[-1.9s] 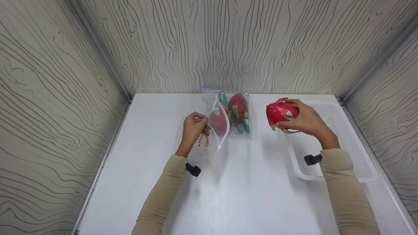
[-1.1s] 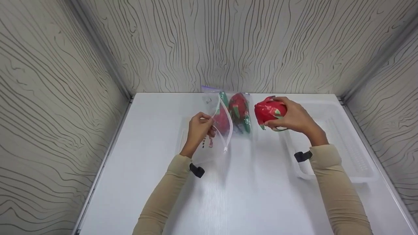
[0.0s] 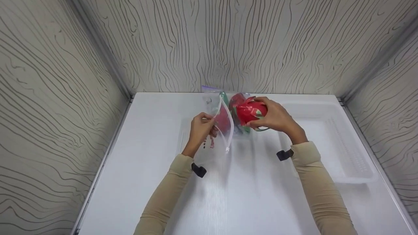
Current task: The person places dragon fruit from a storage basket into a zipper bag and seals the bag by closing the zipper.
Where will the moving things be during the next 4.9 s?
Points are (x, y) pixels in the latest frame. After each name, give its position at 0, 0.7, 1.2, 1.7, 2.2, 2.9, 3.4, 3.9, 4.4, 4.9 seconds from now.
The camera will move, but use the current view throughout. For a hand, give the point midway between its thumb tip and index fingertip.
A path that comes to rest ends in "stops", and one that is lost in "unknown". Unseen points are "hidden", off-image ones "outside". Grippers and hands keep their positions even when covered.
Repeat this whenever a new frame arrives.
red dragon fruit: (253, 112) (241, 114) (236, 116) (232, 120) (229, 123) (225, 125) (219, 131) (217, 135) (216, 139) (215, 142)
clear zipper bag with pink seal and red lettering: (209, 138) (209, 139) (210, 139) (207, 139) (205, 141) (204, 144) stops
right hand: (256, 117) (244, 119) (239, 120) (236, 125) (234, 129) (227, 131) (227, 131) (224, 133) (224, 140) (226, 142)

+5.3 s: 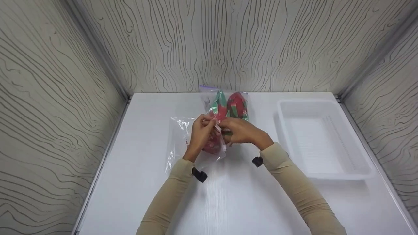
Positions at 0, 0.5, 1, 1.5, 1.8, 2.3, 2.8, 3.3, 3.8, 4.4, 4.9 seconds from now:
clear zipper bag with pink seal and red lettering: (203, 146) (204, 147) (204, 148) (200, 148) (199, 150) (200, 154) (202, 156) (204, 158) (208, 159) (212, 156) (216, 149)
left hand: (220, 125) (219, 128) (220, 130) (217, 126) (214, 122) (213, 122) (215, 127) (215, 128) (212, 128) (207, 124) (204, 121)
right hand: (226, 139) (231, 149) (230, 157) (232, 157) (233, 157) (233, 158) (235, 160) (236, 159) (240, 155) (247, 145) (250, 138)

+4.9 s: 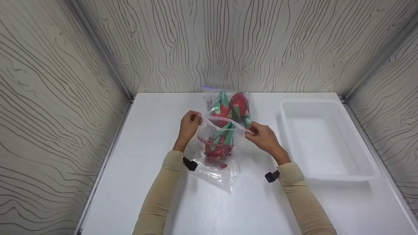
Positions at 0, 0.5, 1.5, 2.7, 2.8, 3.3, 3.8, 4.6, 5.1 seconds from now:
red dragon fruit: (219, 147) (223, 142) (229, 139) (229, 140) stops
clear zipper bag with pink seal and red lettering: (217, 149) (222, 139) (227, 129) (228, 129) (228, 129) (227, 128) (228, 128) (234, 127) (236, 128)
left hand: (206, 121) (204, 117) (200, 111) (200, 112) (199, 112) (203, 102) (237, 96) (267, 102) (268, 111)
right hand: (252, 138) (257, 131) (269, 117) (268, 117) (269, 118) (266, 116) stops

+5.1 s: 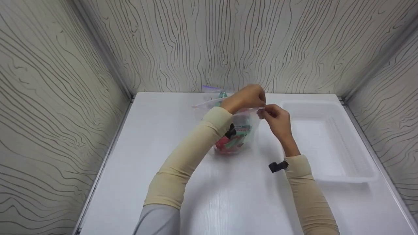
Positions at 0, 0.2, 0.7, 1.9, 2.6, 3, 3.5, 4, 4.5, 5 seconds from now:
left hand: (269, 111) (267, 113) (266, 112) (256, 112) (249, 110) (242, 111) (237, 110) (231, 110) (222, 108) (217, 108)
right hand: (266, 116) (266, 116) (266, 116) (269, 115) (271, 115) (273, 115) (274, 115) (275, 115) (277, 114) (280, 114)

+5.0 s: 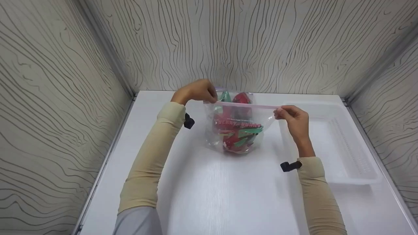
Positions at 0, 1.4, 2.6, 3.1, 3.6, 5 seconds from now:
red dragon fruit: (238, 140) (239, 141) (239, 140) (238, 140) (235, 138) (216, 132)
clear zipper bag with pink seal and red lettering: (237, 126) (240, 127) (239, 127) (239, 127) (235, 127) (213, 117)
left hand: (220, 107) (217, 113) (225, 127) (224, 139) (224, 140) (202, 135)
right hand: (282, 115) (283, 116) (264, 137) (259, 140) (257, 140) (235, 138)

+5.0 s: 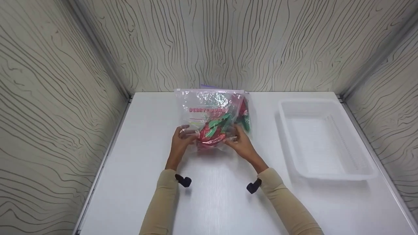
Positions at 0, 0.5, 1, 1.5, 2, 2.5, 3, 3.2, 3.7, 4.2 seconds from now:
red dragon fruit: (213, 132) (202, 127) (194, 123) (186, 120) (183, 118) (185, 120) (186, 123) stops
clear zipper bag with pink seal and red lettering: (210, 117) (197, 112) (189, 108) (183, 105) (184, 106) (187, 110) stops
left hand: (199, 135) (189, 130) (180, 127) (173, 124) (170, 119) (175, 120) (176, 122) (175, 123) (175, 124) (176, 119)
right hand: (232, 137) (221, 129) (213, 123) (208, 121) (208, 123) (209, 123) (208, 125) (208, 125) (209, 125) (225, 120)

